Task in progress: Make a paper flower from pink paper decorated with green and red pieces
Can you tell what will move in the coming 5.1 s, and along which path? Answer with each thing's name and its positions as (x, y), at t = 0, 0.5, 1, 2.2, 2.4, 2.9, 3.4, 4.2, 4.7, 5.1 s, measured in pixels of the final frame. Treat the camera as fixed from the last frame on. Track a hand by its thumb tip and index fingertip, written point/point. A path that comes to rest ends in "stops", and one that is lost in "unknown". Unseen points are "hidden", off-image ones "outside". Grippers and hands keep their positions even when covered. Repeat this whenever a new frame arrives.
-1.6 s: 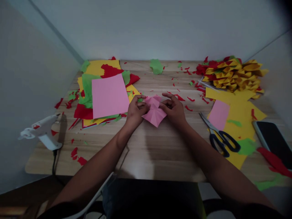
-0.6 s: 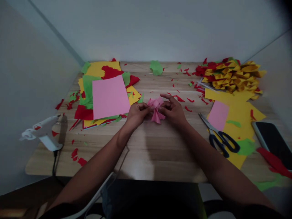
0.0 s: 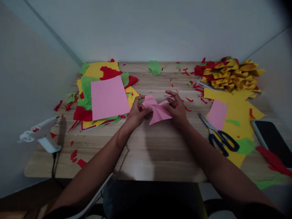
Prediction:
folded pink paper flower: (156, 109) (154, 102) (157, 110) (155, 117) (154, 118) (154, 117) (155, 117) (155, 119) (156, 117) (161, 104)
left hand: (153, 108)/(146, 99) (149, 105)/(140, 105) (144, 106)/(146, 101) (155, 111)/(151, 100) (153, 110)/(150, 104) (154, 111)/(151, 104) (154, 111)/(150, 103) (156, 113)/(151, 104) (155, 111)/(150, 103) (154, 107)/(153, 112)
right hand: (161, 105)/(165, 93) (162, 102)/(166, 93) (169, 100)/(166, 94) (163, 108)/(160, 107) (161, 108)/(158, 108) (160, 109)/(156, 111) (163, 102)/(162, 108) (161, 111)/(159, 111) (160, 110)/(159, 97) (162, 105)/(166, 90)

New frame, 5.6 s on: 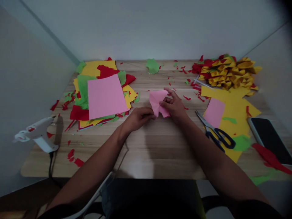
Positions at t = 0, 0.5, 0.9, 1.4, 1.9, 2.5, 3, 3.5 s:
folded pink paper flower: (159, 102) (157, 103) (160, 99) (157, 104) (158, 110) (158, 113) stops
large pink paper sheet: (106, 97) (106, 97) (106, 97) (106, 97) (106, 97) (107, 97) (105, 93) (110, 64)
left hand: (155, 117)/(155, 120) (155, 117)/(148, 119) (149, 109)/(143, 117) (146, 105)/(143, 107) (144, 104)/(144, 102) (110, 95)/(90, 83) (91, 94)/(91, 82) (110, 78)/(105, 72)
right hand: (159, 103)/(163, 89) (159, 103)/(163, 89) (163, 98)/(168, 88) (162, 100)/(167, 90) (164, 104)/(164, 94) (167, 98)/(169, 95) (169, 99)/(170, 94) (170, 100)/(170, 94)

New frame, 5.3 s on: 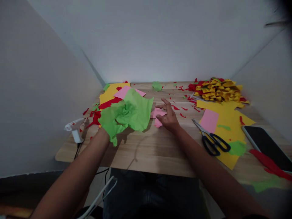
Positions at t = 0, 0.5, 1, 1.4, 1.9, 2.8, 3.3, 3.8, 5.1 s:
large green crepe paper sheet: hidden hidden (127, 122) (125, 127) (122, 128) (126, 130) (127, 135) stops
black-handled scissors: (210, 136) (210, 136) (210, 136) (210, 136) (210, 136) (210, 136) (213, 137) (218, 133) (162, 186)
right hand: (156, 113)/(160, 100) (149, 121)/(151, 104) (153, 119)/(149, 108) (149, 123)/(147, 120) (142, 142)/(139, 136) (169, 127)/(169, 124) (214, 143)/(217, 138) (213, 141)/(215, 132) (156, 188)/(160, 184)

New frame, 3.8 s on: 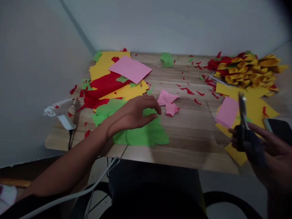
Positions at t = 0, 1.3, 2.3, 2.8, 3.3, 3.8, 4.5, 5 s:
large green crepe paper sheet: (131, 124) (131, 124) (131, 124) (131, 124) (131, 124) (131, 124) (131, 124) (127, 120)
black-handled scissors: (245, 128) (168, 174) (173, 176) (170, 170) (170, 171) (170, 168) (172, 169) (206, 169)
left hand: (157, 118)/(160, 117) (170, 108)/(172, 116) (168, 104)/(171, 114) (171, 108)/(173, 118) (171, 108)/(173, 117) (173, 113)/(175, 121) (171, 111)/(173, 118) (171, 119)/(169, 119)
right hand: (239, 138)/(237, 125) (165, 181)/(166, 173) (166, 177)/(174, 180) (164, 172)/(170, 177) (166, 173)/(169, 179) (164, 170)/(167, 178) (165, 170)/(172, 177) (201, 174)/(209, 172)

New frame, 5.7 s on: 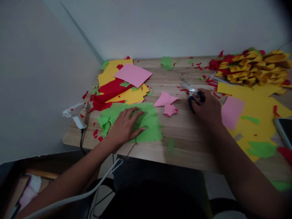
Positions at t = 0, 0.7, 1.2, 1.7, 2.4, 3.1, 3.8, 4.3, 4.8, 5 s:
large green crepe paper sheet: (130, 123) (122, 103) (117, 90) (107, 92) stops
black-handled scissors: (193, 93) (186, 96) (188, 99) (186, 104) (187, 101) stops
small green paper strip: (172, 146) (172, 146) (172, 146) (172, 146) (172, 146) (172, 146) (172, 146) (170, 144) (176, 122) (171, 102)
right hand: (191, 99)/(196, 89) (187, 103)/(189, 94) (189, 105)/(190, 96) (189, 108)/(190, 102) (175, 114)/(170, 110) (172, 116)/(172, 115) (180, 104)/(178, 106) (173, 142)/(171, 137) (180, 118)/(183, 122) (176, 99)/(176, 103)

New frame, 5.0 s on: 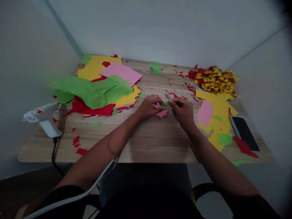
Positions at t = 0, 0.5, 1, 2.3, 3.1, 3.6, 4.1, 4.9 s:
black-handled scissors: (172, 100) (178, 105) (180, 97) (167, 108) (179, 112) (173, 111) (178, 104) (179, 103)
small green paper strip: (165, 104) (164, 100) (160, 93) (156, 91) (152, 92) (156, 95) (152, 96) (155, 93)
left hand: (168, 109)/(163, 107) (161, 102)/(158, 104) (159, 95)/(157, 100) (155, 92)/(154, 96) (152, 91)/(151, 96) (159, 97)/(156, 98) (154, 96)/(152, 97) (154, 95)/(155, 98)
right hand: (170, 101)/(170, 105) (184, 105)/(181, 100) (177, 104)/(181, 95) (164, 114)/(163, 106) (175, 115)/(175, 112) (174, 116)/(171, 110) (180, 109)/(178, 103) (184, 106)/(181, 101)

